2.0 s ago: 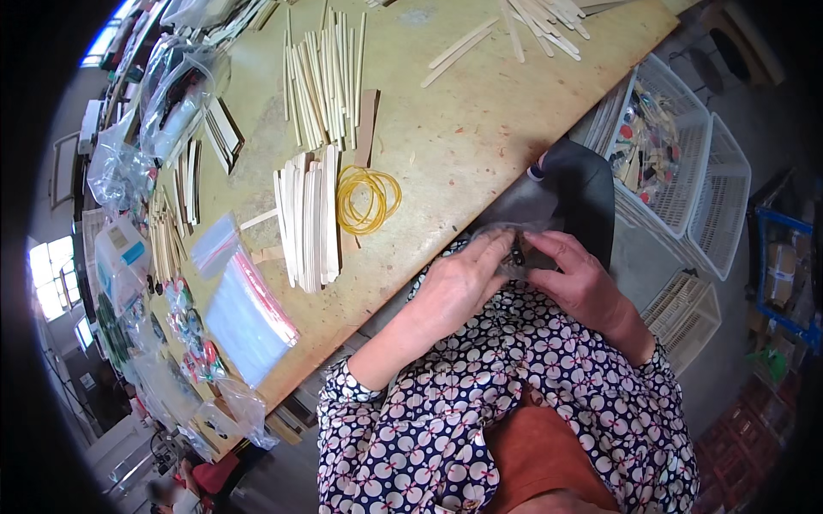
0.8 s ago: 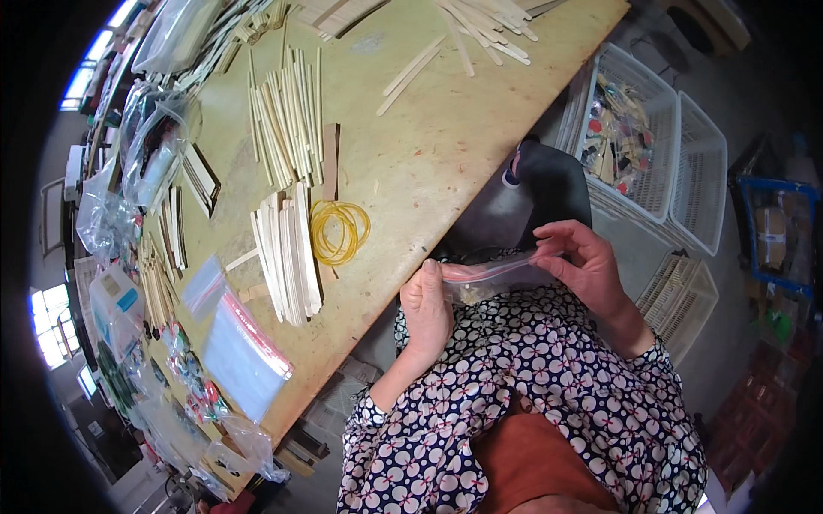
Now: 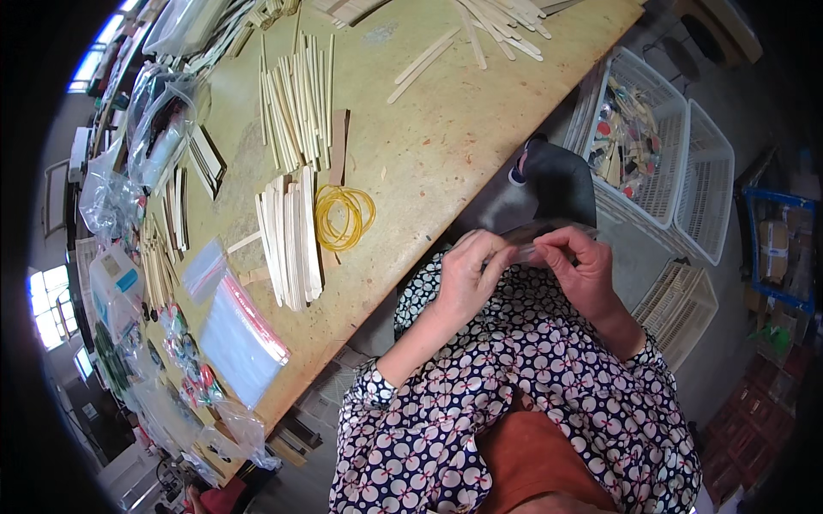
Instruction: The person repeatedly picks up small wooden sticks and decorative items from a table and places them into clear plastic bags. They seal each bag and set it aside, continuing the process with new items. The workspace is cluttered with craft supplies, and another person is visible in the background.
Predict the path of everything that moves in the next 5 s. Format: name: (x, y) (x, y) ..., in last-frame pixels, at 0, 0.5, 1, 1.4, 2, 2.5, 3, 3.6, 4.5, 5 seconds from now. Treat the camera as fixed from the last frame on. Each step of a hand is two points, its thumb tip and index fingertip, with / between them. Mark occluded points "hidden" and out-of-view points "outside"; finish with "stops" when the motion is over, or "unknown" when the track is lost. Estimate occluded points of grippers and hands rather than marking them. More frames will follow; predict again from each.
clear zip bag of craft sticks and parts: (525, 247) (519, 255) (511, 259) (517, 246) (554, 221) (540, 225) (621, 170) hidden hidden hidden
clear zip bag with red seal: hidden hidden hidden hidden hidden hidden hidden hidden (250, 335) (343, 307)
left hand: (510, 253)/(503, 248) (504, 246)/(501, 261) (515, 259)/(511, 258) (460, 282)/(458, 282) (538, 253)/(541, 244) (518, 233)/(521, 224) (473, 229)/(478, 224) (486, 271)/(486, 272) (243, 338)/(249, 337) (375, 312)/(369, 318)
right hand: (540, 249)/(539, 243) (536, 250)/(533, 250) (528, 250)/(529, 245) (577, 220)/(570, 221) (621, 176)/(606, 170) (556, 232)/(541, 223) (643, 177)/(630, 176) (594, 189)/(588, 180) (506, 233)/(497, 240) (478, 284)/(469, 283)

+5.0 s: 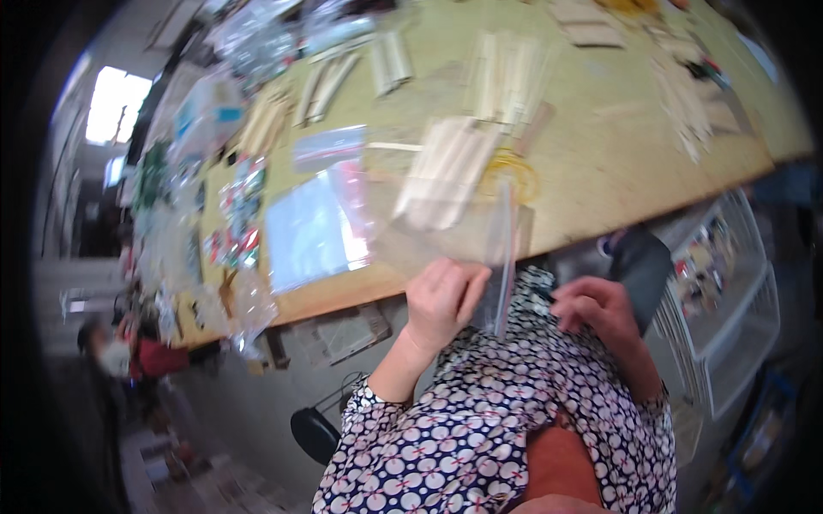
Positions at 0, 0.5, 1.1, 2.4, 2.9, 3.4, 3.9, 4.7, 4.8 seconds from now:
clear zip bag with red seal: (457, 251) (561, 287) (595, 281) (581, 287) (583, 293) (580, 298) (579, 295) (587, 305) (587, 305)
bunch of short wooden dowels: hidden hidden hidden hidden (278, 123) (280, 130) (267, 140) (296, 78) (266, 77)
left hand: (480, 271)/(474, 274) (566, 308)/(567, 303) (593, 289)/(596, 284) (289, 132)/(277, 132) (268, 133)/(264, 135) (293, 136)/(281, 134) (270, 131)/(272, 136) (304, 83)/(302, 88) (278, 73)/(282, 77)
right hand: (569, 300)/(560, 296) (581, 312)/(578, 323) (603, 292)/(594, 307) (613, 303)/(611, 297) (613, 299)/(612, 297) (607, 302)/(609, 299) stops

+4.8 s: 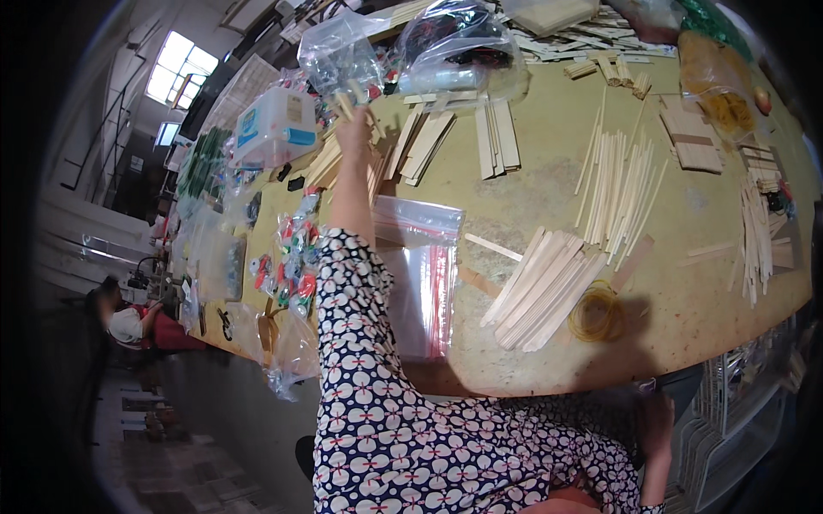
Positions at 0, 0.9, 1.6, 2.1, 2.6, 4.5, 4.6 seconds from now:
clear zip bag with red seal: (620, 402) (620, 390) (619, 385) (624, 384) (622, 380) (614, 372) (612, 369)
bunch of short wooden dowels: (350, 108) (365, 172) (349, 202) (371, 136) (364, 151) (585, 379) (585, 379)
left hand: (364, 107)/(367, 112) (376, 185)/(358, 187) (344, 174)/(353, 173) (386, 148)/(375, 156) (380, 161)/(376, 164) (572, 377)/(575, 376) (571, 380)/(574, 377)
right hand: (638, 408)/(641, 403) (636, 405)/(639, 404) (638, 406)/(636, 400) (641, 414)/(641, 404) (639, 407)/(638, 400) (609, 415)/(609, 408) (610, 414)/(610, 408)

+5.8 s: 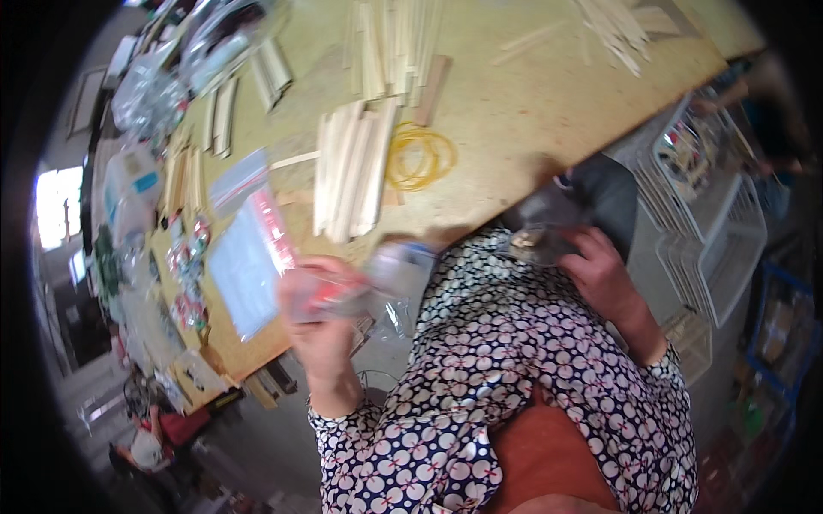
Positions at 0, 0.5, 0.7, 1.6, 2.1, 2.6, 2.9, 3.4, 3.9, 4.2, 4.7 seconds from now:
clear zip bag with red seal: (545, 229) (554, 249) (557, 248) (548, 240) (557, 221) (553, 242) (551, 253) (541, 248) stops
small packet of red and grey parts: (329, 293) (554, 261) hidden hidden hidden hidden hidden hidden hidden hidden hidden
small bundle of short wooden sticks: hidden hidden hidden outside outside (543, 261) (547, 243) hidden hidden hidden hidden
left hand: (351, 292)/(326, 269) (535, 273)/(550, 252) (515, 260)/(538, 239) outside outside (525, 273)/(536, 245) (530, 255)/(536, 240) (327, 201)/(312, 191) (324, 181)/(313, 182) (315, 188)/(308, 185) (306, 192)/(300, 186)
right hand: (573, 266)/(566, 262) (563, 286)/(560, 279) (574, 280)/(571, 274) (567, 267)/(562, 258) (572, 264)/(568, 255) (568, 279)/(566, 270) (558, 287)/(556, 279) (564, 286)/(557, 278) (566, 280)/(560, 274) stops

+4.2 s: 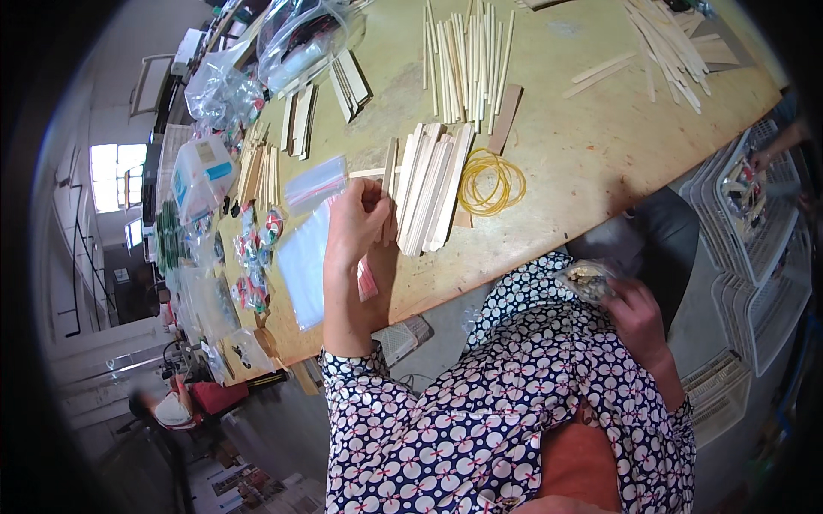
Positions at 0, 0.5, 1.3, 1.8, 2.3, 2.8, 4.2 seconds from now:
long flat wooden strips: (390, 180) (386, 179) (585, 275) hidden hidden hidden hidden
yellow rubber band: hidden hidden hidden hidden (445, 182) (605, 294) hidden
left hand: (386, 197)/(380, 193) (378, 199)/(372, 193) (557, 292)/(572, 278) (488, 221)/(487, 202) (429, 178)/(431, 174) (586, 294)/(589, 285) (405, 76)/(397, 76)

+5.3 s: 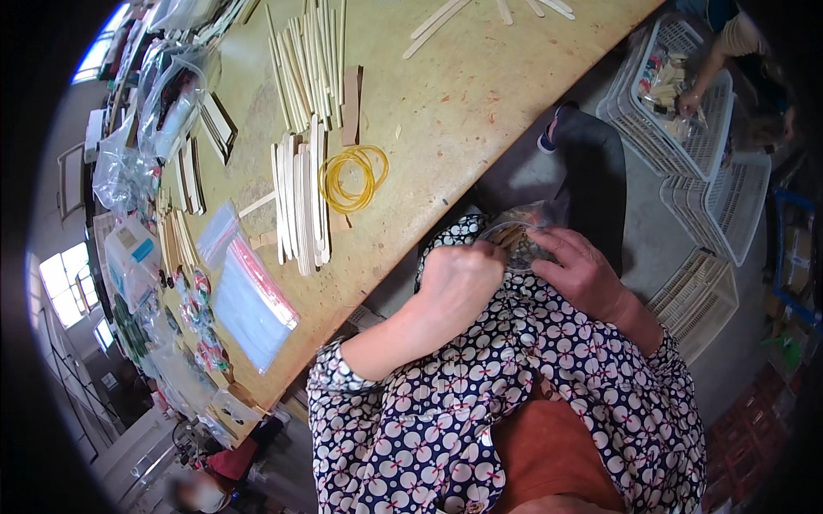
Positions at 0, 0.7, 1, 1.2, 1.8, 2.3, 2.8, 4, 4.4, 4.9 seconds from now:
clear zip bag with red seal: (519, 236) (536, 222) (533, 235) (531, 232) (532, 228) (527, 233) (530, 224) (526, 226) stops
loose pile of popsicle sticks: outside outside outside outside outside (477, 30) stops
a few popsicle sticks: (436, 26) (436, 26) (436, 26) (436, 26) (436, 26) (399, 49) (405, 33) (418, 42) (348, 33) (437, 13)
left hand: (477, 273)/(486, 260) (531, 253)/(527, 242) (519, 246)/(514, 242) (554, 149)/(552, 126) (517, 66)/(526, 29) (389, 67)/(388, 47) (378, 53)/(372, 43) (395, 73)/(380, 66) (370, 35)/(371, 56) (458, 43)/(422, 41)
right hand: (547, 272)/(543, 263) (549, 263)/(542, 255) (545, 268)/(541, 258) (546, 265)/(540, 258) (542, 268)/(534, 259) (550, 260)/(542, 251) (555, 254)/(546, 244) (546, 255)/(541, 247) stops

